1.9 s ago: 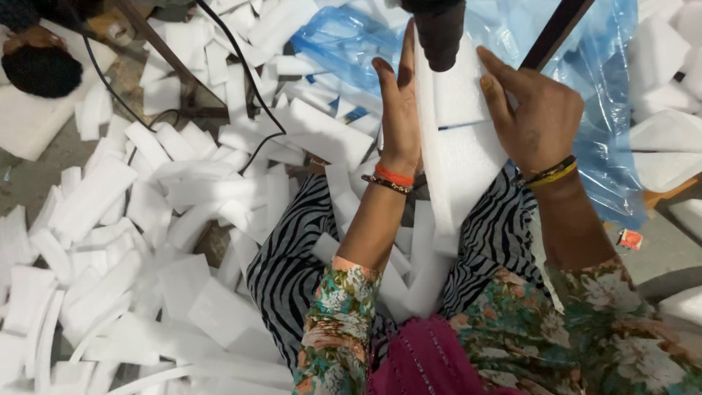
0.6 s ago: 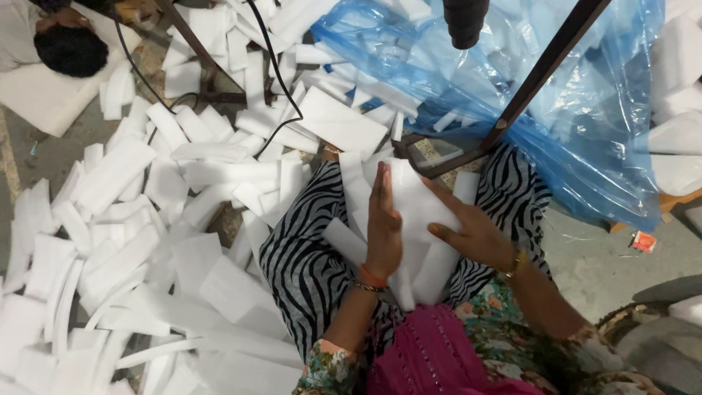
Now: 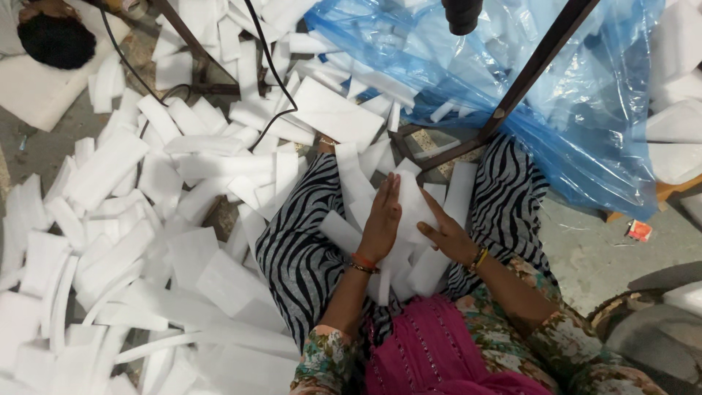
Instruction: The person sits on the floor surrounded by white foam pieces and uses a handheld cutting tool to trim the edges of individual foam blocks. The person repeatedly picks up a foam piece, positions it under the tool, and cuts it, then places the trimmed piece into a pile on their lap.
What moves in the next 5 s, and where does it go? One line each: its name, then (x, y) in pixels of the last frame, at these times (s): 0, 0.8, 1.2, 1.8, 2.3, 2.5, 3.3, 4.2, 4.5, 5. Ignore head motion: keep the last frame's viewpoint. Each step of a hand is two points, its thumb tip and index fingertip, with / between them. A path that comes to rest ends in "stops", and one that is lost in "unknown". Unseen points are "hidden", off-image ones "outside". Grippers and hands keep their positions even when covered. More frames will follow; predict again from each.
white foam corner piece (strip with triangular sides): (408, 219) (446, 178) (439, 174) (379, 161) (447, 204) (447, 202) (423, 204) (439, 148) (447, 101) (442, 144)
left hand: (399, 205)/(397, 177) (448, 240)/(439, 209) (412, 213)/(406, 204) (364, 202)/(361, 195) (402, 227)/(430, 214) (403, 224)/(434, 216) (384, 216)/(408, 205) (391, 153)/(388, 126) (390, 104)/(387, 67) (418, 161)/(397, 113)
right hand: (417, 224)/(422, 189) (462, 188)/(462, 179) (437, 208)/(420, 210) (449, 204)/(450, 189) (455, 207)/(461, 174) (454, 205)/(457, 171) (469, 209)/(463, 177) (469, 163)/(452, 138) (478, 105)/(455, 76) (479, 156)/(449, 132)

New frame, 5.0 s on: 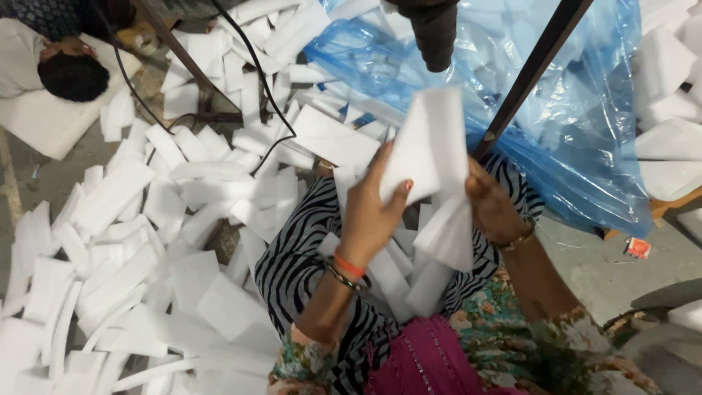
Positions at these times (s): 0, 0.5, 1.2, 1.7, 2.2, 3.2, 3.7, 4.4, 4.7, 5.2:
white foam corner piece (strip with triangular sides): (433, 165) (420, 247) (404, 261) (405, 261) (378, 240) (410, 222) (416, 222) (403, 237) (403, 240) (413, 222)
left hand: (410, 182)/(388, 138) (402, 243)/(389, 213) (361, 234)/(383, 232) (366, 234)/(385, 232) (325, 230)/(347, 217) (386, 234)/(369, 218) (397, 238)/(376, 210) (394, 244)/(382, 221) (394, 243)/(384, 220) (395, 224)/(399, 199)
right hand: (470, 175)/(441, 153) (439, 241)/(424, 221) (417, 249)/(410, 237) (414, 255)/(407, 241) (421, 250)/(414, 234) (433, 232)/(454, 197) (442, 223)/(458, 191) (426, 247)/(419, 222) (427, 249)/(419, 225) (434, 239)/(423, 208)

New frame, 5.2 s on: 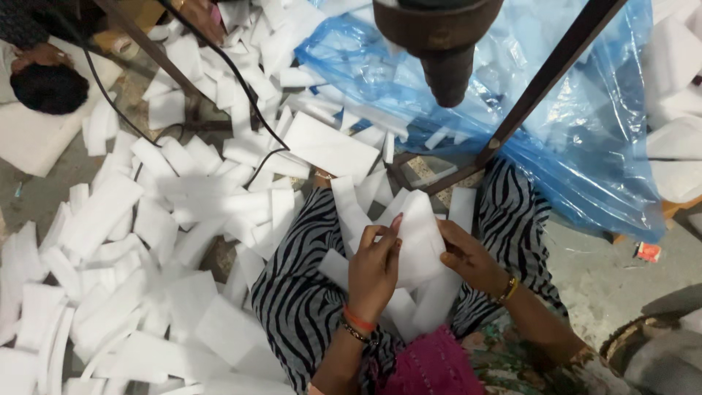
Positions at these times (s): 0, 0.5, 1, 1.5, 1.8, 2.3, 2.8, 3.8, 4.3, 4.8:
white foam corner piece (strip with triangular sides): (418, 239) (434, 205) (416, 136) (415, 200) (406, 235) (410, 239) (478, 216) (409, 246) (432, 254) (414, 250)
left hand: (398, 244)/(402, 216) (414, 201)/(422, 181) (396, 95)/(398, 87) (399, 191)/(395, 162) (393, 231)/(384, 207) (405, 223)/(392, 196) (481, 208)/(465, 175) (405, 241)/(389, 224) (407, 294)/(418, 280) (408, 257)/(389, 227)
right hand: (440, 256)/(427, 222) (459, 241)/(449, 191) (449, 169)/(445, 92) (435, 243)/(433, 186) (407, 280)/(416, 206) (425, 269)/(424, 219) (495, 262)/(499, 230) (438, 267)/(431, 246) (449, 236)/(421, 242) (436, 245)/(426, 222)

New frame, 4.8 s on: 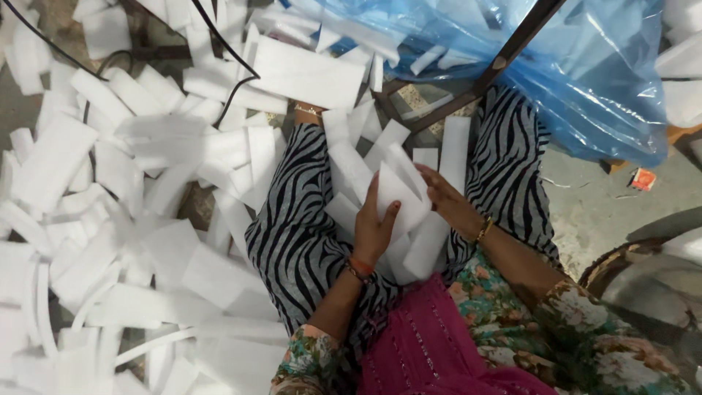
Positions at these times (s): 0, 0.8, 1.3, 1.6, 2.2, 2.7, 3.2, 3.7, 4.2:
white foam corner piece (strip with triangular sides): (403, 195) (396, 195) (399, 195) (406, 184) (425, 100) (413, 12) (408, 34) (399, 164) (387, 205)
left hand: (397, 202)/(376, 172) (394, 202)/(379, 176) (388, 193)/(386, 179) (394, 180)/(393, 165) (414, 92)/(417, 63) outside outside (389, 148)/(381, 138) (372, 175)/(370, 182)
right hand: (424, 189)/(415, 166) (415, 205)/(410, 177) (419, 211)/(413, 179) (428, 196)/(418, 169) (497, 95)/(441, 81) outside (496, 4)/outside (406, 165)/(411, 127) (390, 192)/(385, 168)

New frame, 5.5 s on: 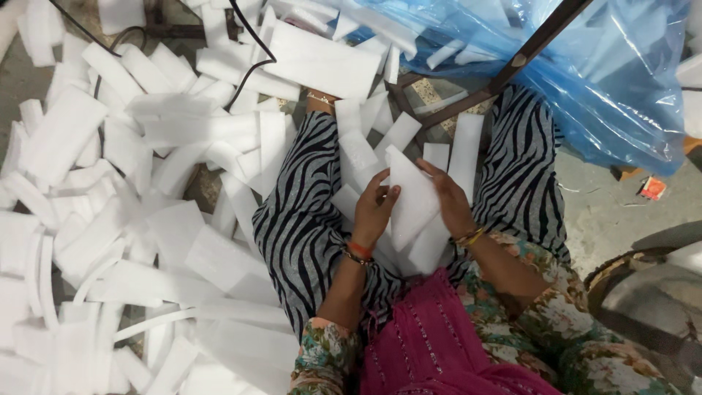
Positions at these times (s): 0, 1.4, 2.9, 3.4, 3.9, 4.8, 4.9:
white foam strip: (437, 158) (425, 194) (377, 193) (386, 212) (383, 216) (372, 226) (371, 226)
left hand: (397, 187)/(391, 171) (411, 194)/(407, 187) (377, 163)/(374, 154) (390, 173)/(379, 150) (398, 175)/(376, 149) stops
right hand: (434, 177)/(422, 159) (420, 175)/(431, 141) (412, 194)/(411, 161) (419, 184)/(421, 152) (416, 192)/(420, 156) stops

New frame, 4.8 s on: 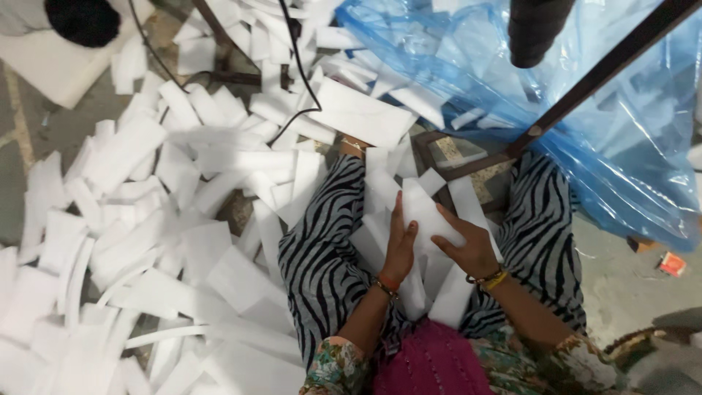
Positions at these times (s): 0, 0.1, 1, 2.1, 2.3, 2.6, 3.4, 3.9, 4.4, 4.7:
white foam strip: (410, 250) (412, 249) (415, 244) (475, 122) (493, 114) (488, 153) (426, 282) (416, 263) (440, 250) (437, 248)
white foam triangle: (432, 222) (432, 218) (437, 223) (506, 82) (528, 60) (525, 105) (440, 244) (420, 215) (421, 210) (421, 207)
left hand: (416, 219)/(400, 191) (416, 219)/(400, 191) (396, 220)/(407, 192) (436, 36)/(488, 18) (450, 8)/outside (455, 72)/(488, 45) (428, 239)/(415, 220) (403, 216)/(399, 205) (401, 213)/(417, 213) (400, 211)/(416, 212)
right hand: (432, 238)/(440, 204) (432, 237)/(440, 203) (436, 237)/(444, 205) (507, 89)/(519, 51) (530, 66)/(539, 24) (524, 120)/(535, 73) (443, 255)/(445, 227) (465, 219)/(443, 229) (400, 166)/(407, 133) (410, 175)/(418, 154)

